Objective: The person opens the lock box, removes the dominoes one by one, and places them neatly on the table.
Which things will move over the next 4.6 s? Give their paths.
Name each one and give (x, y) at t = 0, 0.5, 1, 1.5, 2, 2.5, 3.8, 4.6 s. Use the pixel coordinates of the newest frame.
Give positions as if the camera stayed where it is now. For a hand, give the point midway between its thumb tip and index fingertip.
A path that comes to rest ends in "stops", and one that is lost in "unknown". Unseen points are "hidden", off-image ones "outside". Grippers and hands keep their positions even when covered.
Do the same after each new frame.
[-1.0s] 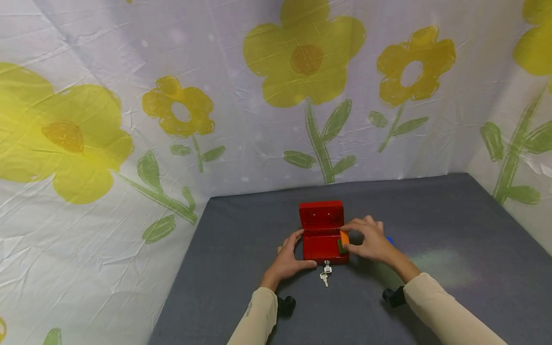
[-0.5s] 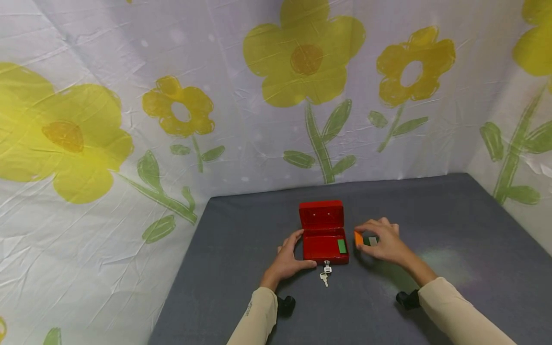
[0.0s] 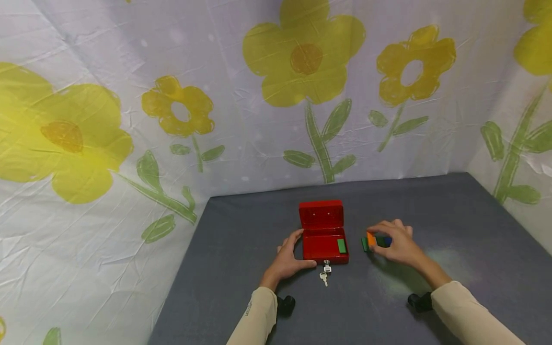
orange domino: (371, 240) (385, 241) (394, 243) stops
right hand: (362, 239) (376, 241) (385, 241) (388, 241) (387, 241) (384, 239) (340, 240) (332, 245)

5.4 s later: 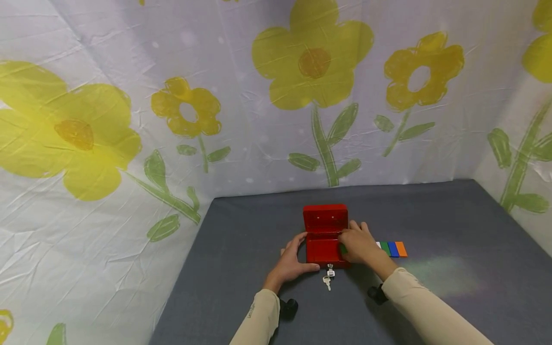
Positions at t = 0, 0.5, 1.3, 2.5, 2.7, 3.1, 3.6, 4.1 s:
green domino: (343, 248) (341, 249) (339, 248) (338, 246) (339, 246) (344, 245) (357, 243) (393, 245)
right hand: (336, 251) (332, 250) (331, 248) (330, 244) (331, 244) (336, 244) (349, 241) (383, 242)

